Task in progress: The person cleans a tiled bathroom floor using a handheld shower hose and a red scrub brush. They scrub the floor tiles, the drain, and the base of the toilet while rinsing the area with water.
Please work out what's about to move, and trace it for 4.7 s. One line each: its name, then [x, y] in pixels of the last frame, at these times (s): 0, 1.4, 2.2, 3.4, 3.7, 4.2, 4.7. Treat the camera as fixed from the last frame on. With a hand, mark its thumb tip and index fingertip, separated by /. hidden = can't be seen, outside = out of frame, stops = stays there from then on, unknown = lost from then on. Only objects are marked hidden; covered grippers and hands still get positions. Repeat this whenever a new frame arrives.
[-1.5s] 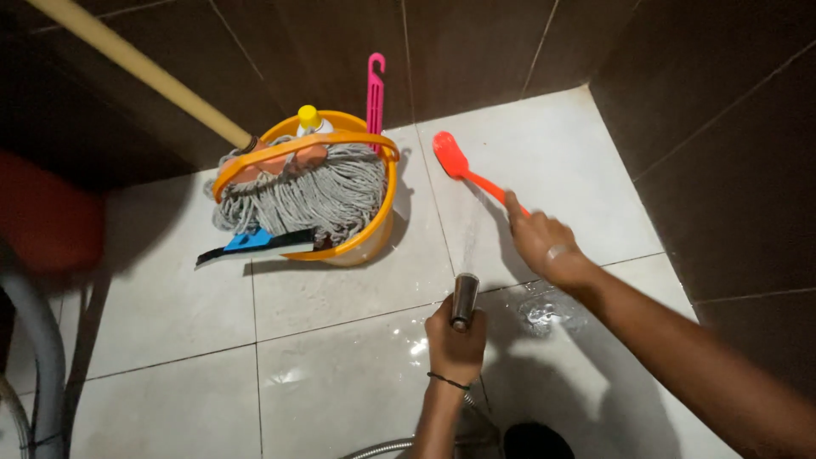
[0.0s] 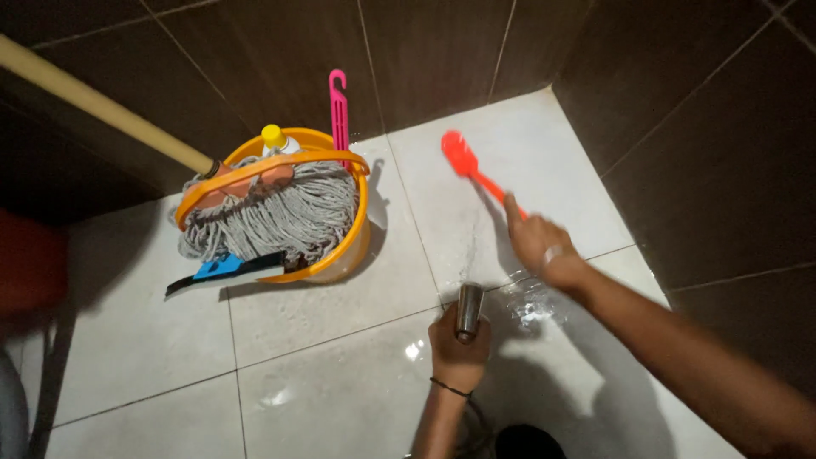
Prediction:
red long-handled scrub brush: [479, 180] [493, 174] [542, 177] [582, 163] [636, 280] [592, 179] [642, 293]
chrome handheld sprayer with hose: [468, 311] [492, 294] [500, 302] [508, 302] [531, 307] [531, 309] [547, 311]
left hand: [479, 323]/[481, 313] [501, 307]/[501, 302] [510, 316]/[506, 319] [515, 316]/[513, 315] [538, 319]/[535, 322] [542, 320]/[531, 327] [556, 328]/[546, 330]
right hand: [507, 203]/[512, 243] [528, 211]/[525, 185] [574, 219]/[574, 187] [610, 212]/[607, 180] [664, 365]/[672, 328] [610, 217]/[605, 193] [685, 375]/[686, 344]

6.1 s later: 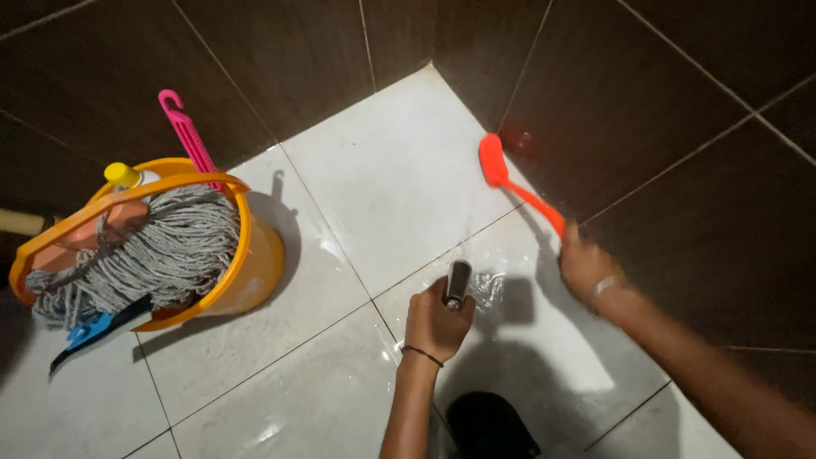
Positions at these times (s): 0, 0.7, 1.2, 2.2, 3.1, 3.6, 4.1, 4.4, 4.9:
red long-handled scrub brush: [522, 193] [520, 187] [587, 273] [541, 211] [552, 226] [539, 213] [582, 262] [577, 254] [461, 316]
chrome handheld sprayer with hose: [456, 284] [458, 282] [468, 281] [484, 292] [490, 289] [486, 296] [489, 296] [489, 298] [441, 292]
left hand: [467, 302]/[460, 308] [466, 300]/[459, 306] [473, 299]/[475, 293] [491, 313]/[481, 307] [499, 309]/[488, 308] [497, 316]/[488, 314] [494, 315]/[485, 319] [500, 319]/[486, 324] [448, 309]/[440, 320]
right hand: [566, 252]/[568, 228] [581, 245]/[578, 222] [642, 362]/[658, 341] [575, 266]/[593, 276] [588, 285]/[603, 294] [581, 260]/[593, 271] [637, 311]/[644, 349] [627, 312]/[639, 332] [519, 381]/[523, 374]

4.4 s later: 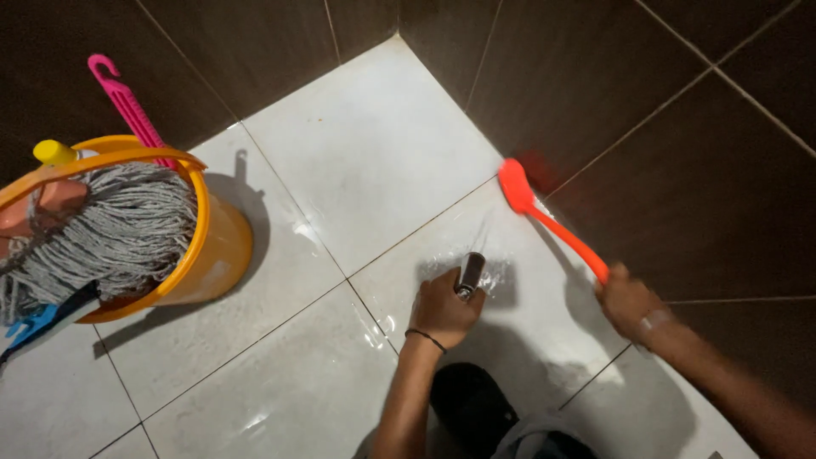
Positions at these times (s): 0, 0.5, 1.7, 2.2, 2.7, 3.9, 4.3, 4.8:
red long-handled scrub brush: [551, 223] [442, 295] [375, 302] [475, 227] [408, 287] [361, 260] [380, 290] [318, 216]
chrome handheld sprayer with hose: [469, 274] [420, 272] [316, 290] [317, 293] [309, 295] [291, 316] [294, 315] [285, 318]
left hand: [481, 294]/[468, 300] [429, 288]/[421, 301] [330, 305]/[330, 318] [331, 307]/[332, 321] [322, 304]/[328, 321] [313, 329]/[313, 334] [314, 330]/[314, 335] [302, 328]/[308, 335]
right hand: [602, 276]/[614, 294] [503, 353]/[507, 346] [447, 363]/[434, 361] [530, 258]/[552, 296] [476, 299]/[483, 302] [428, 308]/[432, 298] [444, 322]/[459, 343] [393, 257]/[379, 236]

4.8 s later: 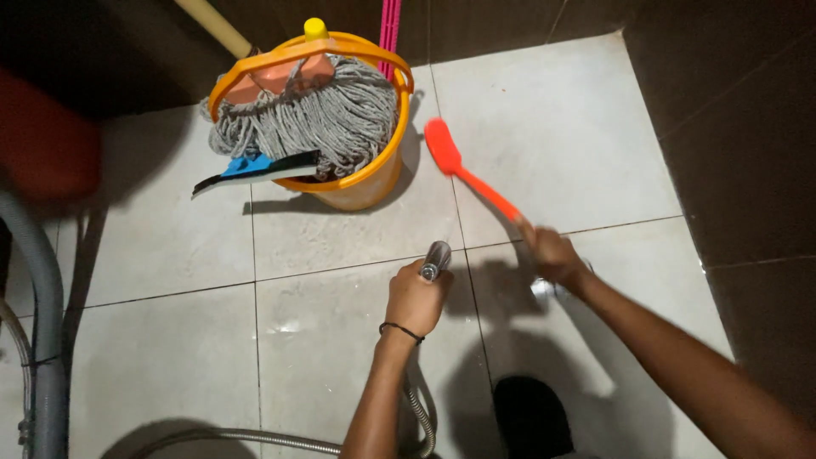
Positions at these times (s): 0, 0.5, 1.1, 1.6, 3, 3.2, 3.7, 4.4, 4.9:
red long-handled scrub brush: [474, 182] [503, 272] [510, 121] [476, 216] [501, 195] [477, 195] [451, 95] [448, 135] [582, 113]
chrome handheld sprayer with hose: [435, 260] [436, 254] [438, 260] [436, 260] [437, 248] [433, 250] [439, 254] [441, 258] [455, 259]
left hand: [449, 276]/[445, 284] [446, 271]/[441, 280] [450, 277]/[447, 275] [448, 267]/[446, 269] [449, 256]/[443, 268] [443, 258]/[441, 261] [453, 267]/[450, 248] [455, 269]/[453, 260] [466, 272]/[467, 256]
right hand: [531, 250]/[523, 225] [561, 324]/[560, 345] [532, 152]/[549, 176] [531, 265]/[545, 275] [549, 232]/[561, 245] [523, 224]/[539, 245] [491, 119]/[519, 124] [494, 154]/[516, 152] [633, 147]/[659, 171]

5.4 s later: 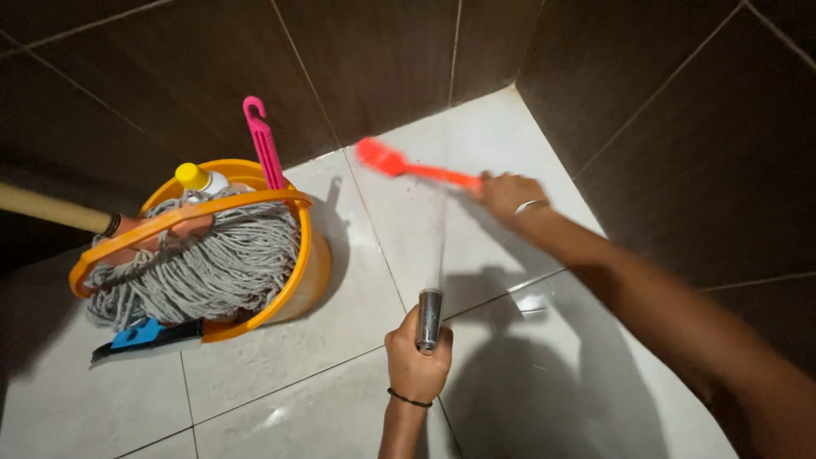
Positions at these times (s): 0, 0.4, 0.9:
red long-handled scrub brush: [421, 171] [514, 150] [525, 143]
right hand: [469, 189]/[491, 188] [542, 175]/[567, 192] [553, 177]/[573, 189]

